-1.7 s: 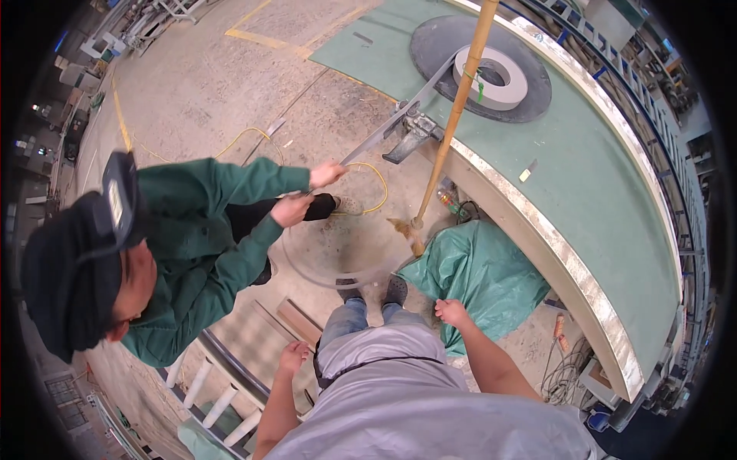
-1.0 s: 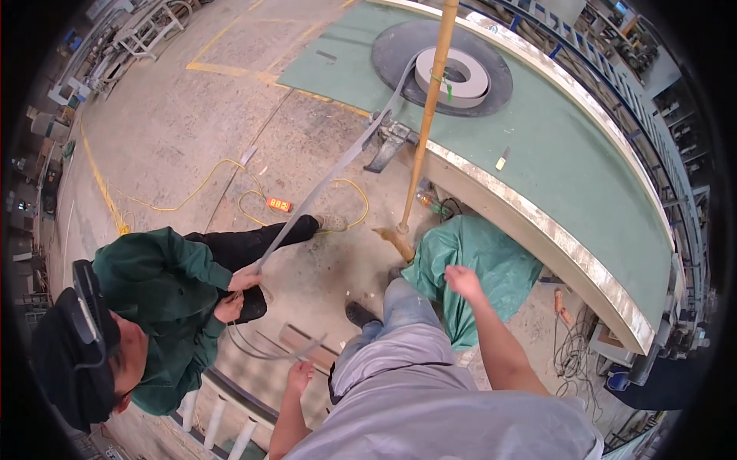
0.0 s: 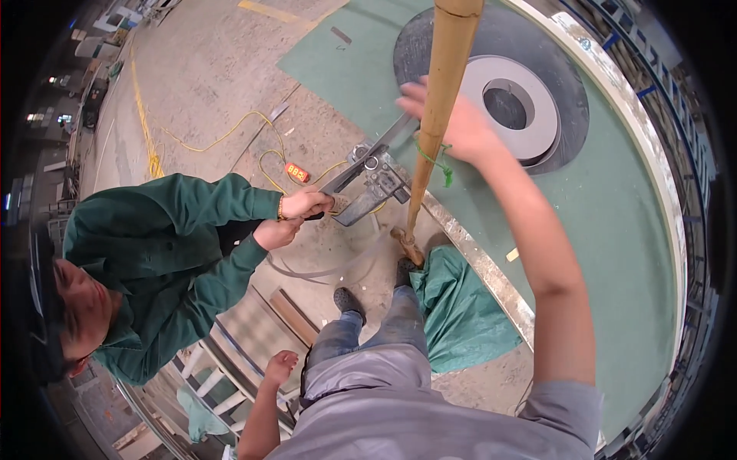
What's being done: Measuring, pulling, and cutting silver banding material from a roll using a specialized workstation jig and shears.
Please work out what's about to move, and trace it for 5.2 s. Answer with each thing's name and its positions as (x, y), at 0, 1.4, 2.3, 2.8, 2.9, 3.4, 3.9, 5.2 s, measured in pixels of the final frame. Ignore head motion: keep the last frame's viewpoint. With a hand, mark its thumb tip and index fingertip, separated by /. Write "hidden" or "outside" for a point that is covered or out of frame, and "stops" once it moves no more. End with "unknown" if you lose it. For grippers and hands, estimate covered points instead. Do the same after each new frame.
silver banding strip: (313, 276) (427, 152) (285, 283) stops
large roll of silver banding: (508, 109) (508, 109) (515, 107) (536, 98) (536, 98) (533, 98) (536, 98) (528, 98)
left hand: (293, 353)/(296, 354) (311, 366)/(317, 370) (315, 343)/(318, 345) (317, 355)/(321, 358) (316, 351)/(321, 354) (315, 348)/(319, 351) (314, 347)/(318, 349) (323, 349)/(326, 351)
right hand: (434, 132)/(426, 100) (437, 124)/(429, 123) (475, 161)/(475, 129) (510, 129)/(532, 98) (511, 131)/(533, 101) (510, 133)/(529, 106) (514, 132)/(531, 103) (564, 242)/(580, 234)

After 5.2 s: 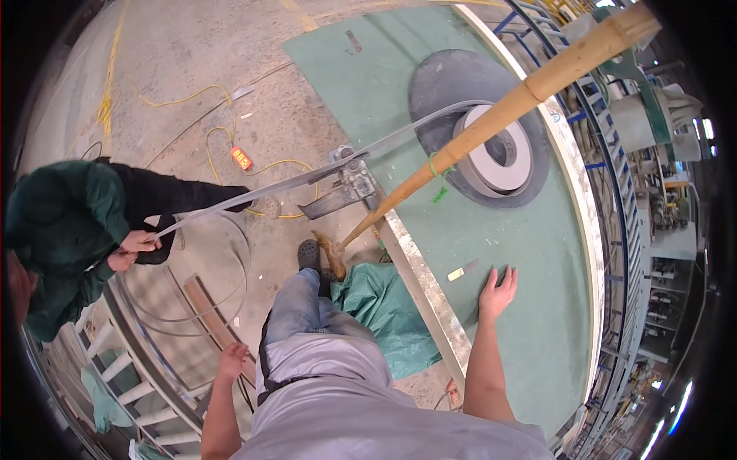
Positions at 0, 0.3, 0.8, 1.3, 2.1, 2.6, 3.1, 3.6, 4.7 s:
silver banding strip: (190, 319) (190, 319) (190, 319) (190, 319) (190, 319) (190, 319) (235, 304) (233, 398) outside
left hand: (245, 345)/(247, 348) (246, 346)/(249, 349) (248, 342)/(251, 344) (251, 345)/(254, 348) (258, 396)/(255, 392) (286, 421)/(271, 414) (281, 422)/(269, 416) (257, 428)/(260, 422) outside
right hand: (495, 272)/(510, 268) (496, 271)/(511, 267) (496, 271)/(510, 267) (498, 267)/(511, 264) (305, 318)/(304, 305) (258, 317)/(251, 302) (253, 314)/(243, 310) (232, 417)/(230, 401) outside

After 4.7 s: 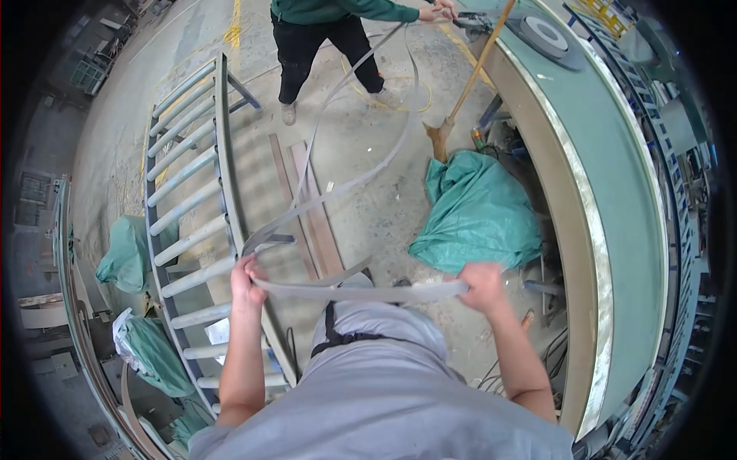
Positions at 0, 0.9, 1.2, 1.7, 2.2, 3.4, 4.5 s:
silver banding strip: (363, 294) (285, 253) (266, 258) (251, 262) (258, 284) (397, 307) (572, 263)
left hand: (248, 251)/(248, 258) (285, 253)/(307, 256) (270, 261)/(300, 246) (253, 246)/(278, 232) (237, 245)/(247, 251) (255, 291)/(255, 298) (510, 265)/(497, 281)
right hand: (449, 283)/(465, 284) (319, 284)/(343, 276) (300, 284)/(304, 274) (308, 292)/(315, 277) (333, 320)/(339, 302) (473, 323)/(474, 314) (535, 289)/(572, 244)

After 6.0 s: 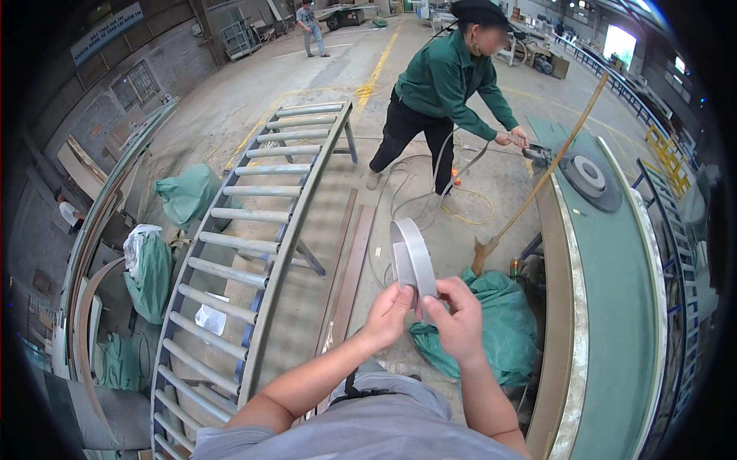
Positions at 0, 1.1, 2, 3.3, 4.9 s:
silver banding strip: (412, 262) (374, 262) (392, 252) (386, 152) (391, 160)
left hand: (410, 287)/(425, 292) (342, 246)/(363, 247) (355, 244)/(357, 247) (351, 135)/(347, 135) (375, 157)/(371, 150)
right hand: (428, 298)/(431, 285) (396, 332)/(407, 324) (417, 284)/(418, 262) (417, 174)/(424, 168) (412, 161)/(419, 151)

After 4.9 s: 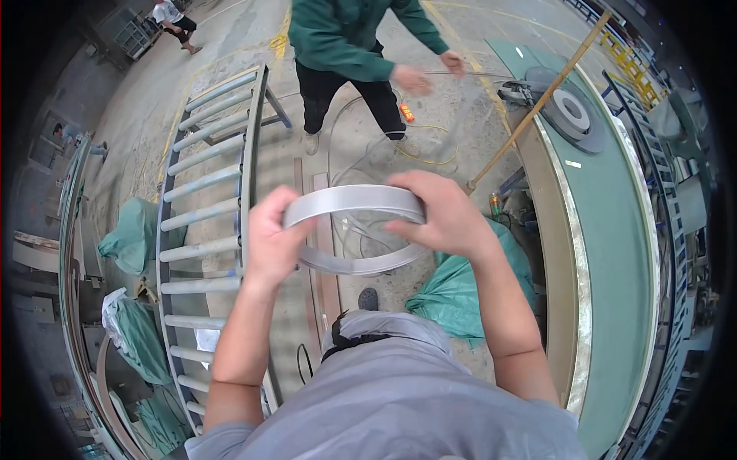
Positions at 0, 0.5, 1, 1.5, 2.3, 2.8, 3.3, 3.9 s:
silver banding strip: (354, 228) (368, 245) (365, 233) (348, 230) (348, 250) (366, 243) (365, 229) (348, 249)
left hand: (325, 227)/(315, 211) (363, 256)/(338, 244) (351, 246)/(319, 205) (286, 255)/(271, 233) (355, 281)/(328, 237) (342, 237)/(320, 206) (303, 244)/(290, 205) (298, 262)/(288, 224)
right hand: (388, 220)/(395, 199) (388, 249)/(393, 232) (395, 241)/(402, 225) (405, 228)/(411, 205) (371, 249)/(379, 235) (398, 232)/(395, 216) (404, 217)/(408, 202) (388, 245)/(397, 232)

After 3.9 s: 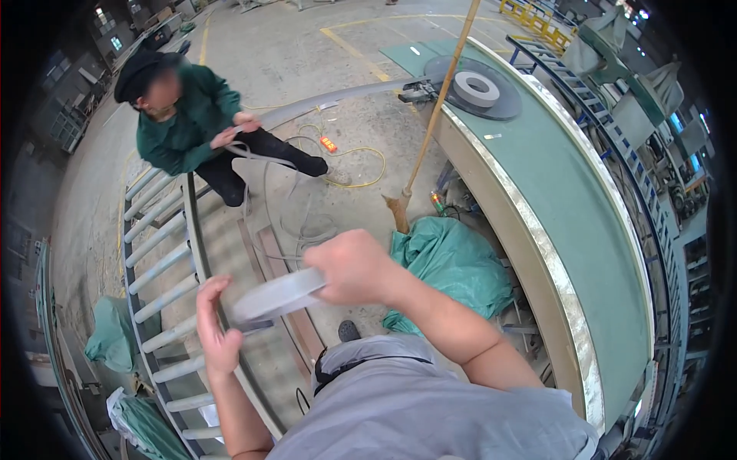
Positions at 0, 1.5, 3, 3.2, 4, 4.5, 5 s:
silver banding strip: (280, 296) (274, 293) (273, 338) (281, 322) (276, 325) (261, 317) (272, 305)
left hand: (239, 319)/(225, 288) (282, 300)/(255, 283) (282, 341)/(249, 318) (252, 350)/(230, 338) (273, 345)/(238, 317) (263, 330)/(232, 309) (283, 338)/(250, 306)
right hand: (314, 281)/(317, 267) (296, 285)/(279, 267) (293, 325)/(288, 311) (299, 311)/(298, 285) (304, 311)/(297, 291) (286, 302)/(281, 286) (298, 285)/(305, 275)

